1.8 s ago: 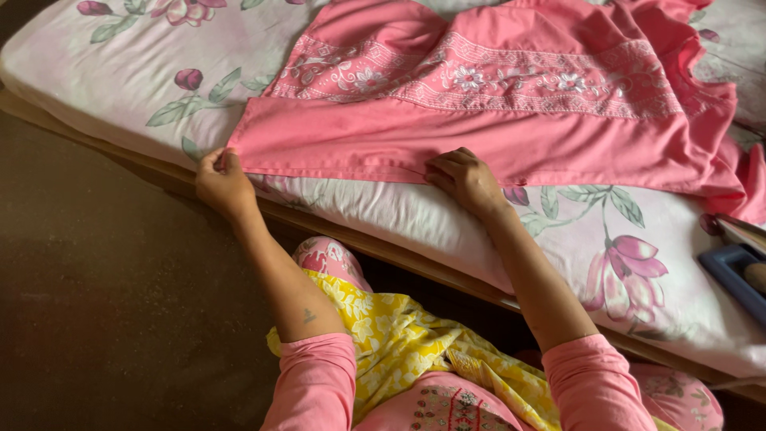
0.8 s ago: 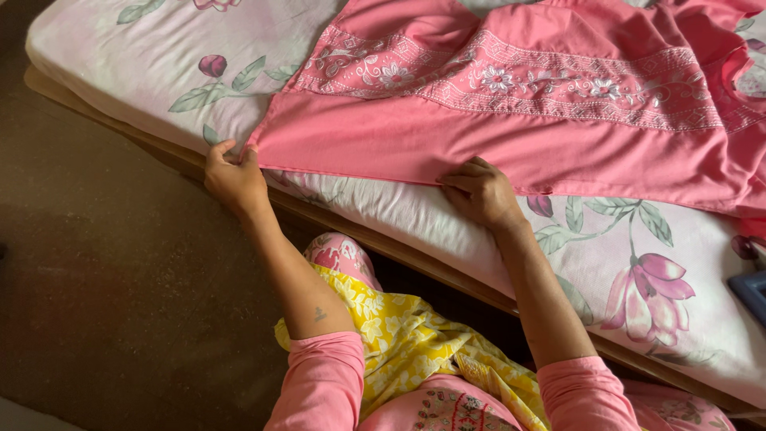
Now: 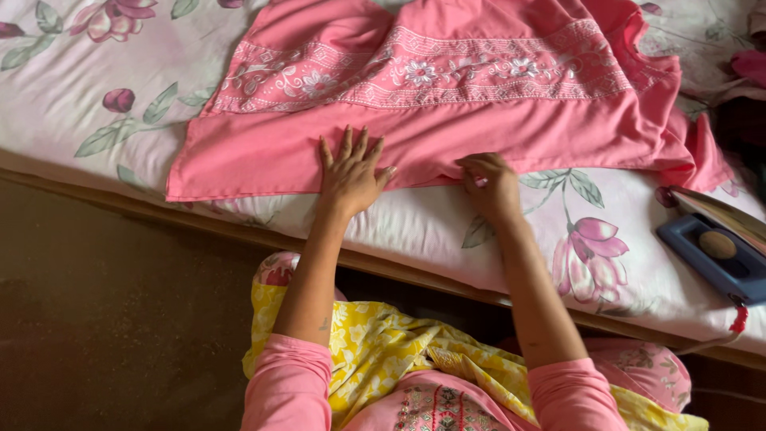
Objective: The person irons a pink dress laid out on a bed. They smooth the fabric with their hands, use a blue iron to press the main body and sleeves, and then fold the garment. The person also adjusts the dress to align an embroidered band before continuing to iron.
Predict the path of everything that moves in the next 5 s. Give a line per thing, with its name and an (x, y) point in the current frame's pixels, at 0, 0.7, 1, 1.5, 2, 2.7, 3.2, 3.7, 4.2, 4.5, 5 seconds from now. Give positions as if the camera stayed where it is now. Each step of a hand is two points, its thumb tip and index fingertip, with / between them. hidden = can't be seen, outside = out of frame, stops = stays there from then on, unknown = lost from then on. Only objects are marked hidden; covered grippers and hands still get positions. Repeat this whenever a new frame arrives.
pink embroidered dress: (429, 77) (435, 78) (434, 84) (428, 81) (430, 92) (425, 90) (431, 100) (429, 93) (437, 97) stops
left hand: (393, 167)/(379, 136) (395, 173)/(380, 140) (401, 186)/(402, 154) (387, 176)/(396, 165) (387, 199)/(403, 183) (195, 176)/(171, 182) (276, 157)/(242, 122) (296, 86)/(285, 81) (286, 19)/(265, 17) (299, 16)/(300, 6) (308, 19)/(307, 13)
right hand: (463, 173)/(459, 160) (498, 181)/(499, 170) (508, 189)/(506, 178) (493, 177)/(493, 169) (511, 199)/(497, 186) (470, 195)/(451, 179) (435, 192)/(428, 180) (333, 155)/(328, 119) stops

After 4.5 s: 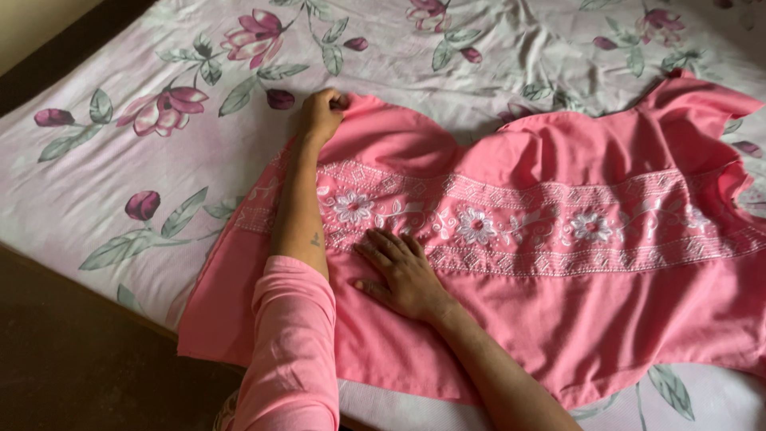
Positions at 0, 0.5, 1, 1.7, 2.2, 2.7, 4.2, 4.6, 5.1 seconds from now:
left hand: (342, 111)/(343, 102) (350, 117)/(350, 110) (339, 92)/(334, 88) (321, 95)/(330, 88) (340, 110)/(339, 87) (338, 111)/(326, 102) (296, 90)/(291, 71) (284, 84)/(284, 76) (270, 66)/(277, 63)
right hand: (356, 284)/(359, 242) (356, 286)/(358, 243) (357, 286)/(359, 243) (357, 283)/(361, 241) (357, 285)/(361, 243) (359, 284)/(360, 243) (455, 170)/(448, 165) (519, 133)/(523, 122) (568, 88)/(565, 96)

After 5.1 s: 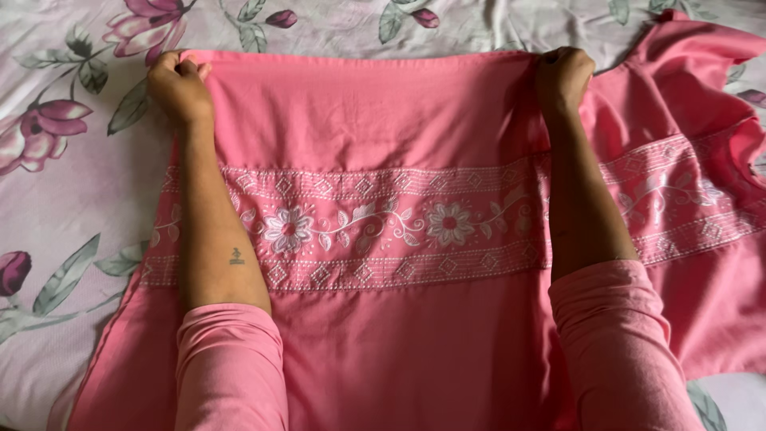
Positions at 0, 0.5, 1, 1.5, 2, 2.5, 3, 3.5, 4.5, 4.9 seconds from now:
pink embroidered dress: (455, 227) (464, 225) (462, 217) (452, 217) (447, 219) (445, 216) (449, 227) (450, 225) (449, 246) (449, 248)
left hand: (183, 56)/(192, 51) (234, 69)/(222, 38) (256, 95)/(231, 68) (183, 165)/(147, 153) (172, 169)/(163, 182) (153, 169)/(155, 174) (390, 238)/(381, 184) (226, 144)/(168, 122) (292, 347)/(260, 285) (186, 329)/(157, 317)
right hand: (552, 56)/(550, 66) (542, 77)/(554, 72) (388, 223)/(397, 173) (389, 260)/(399, 219) (393, 286)/(398, 244) (391, 285)/(397, 246) (391, 286)/(396, 247) (390, 294)/(396, 251) (399, 300)/(403, 259) (383, 310)/(388, 265)

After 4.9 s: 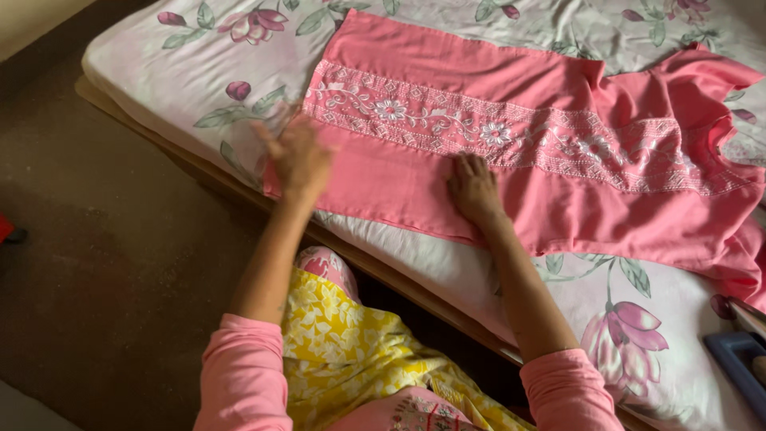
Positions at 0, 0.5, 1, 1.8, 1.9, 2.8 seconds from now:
left hand: (333, 151)/(311, 147) (337, 142)/(311, 118) (461, 198)/(454, 158) (500, 234)/(494, 195) (501, 238)/(496, 196) (519, 291)/(538, 269)
right hand: (449, 178)/(457, 155) (439, 197)/(455, 171) (550, 220)/(548, 197) (665, 244)/(664, 238) (676, 256)/(675, 250) (585, 240)/(590, 223)

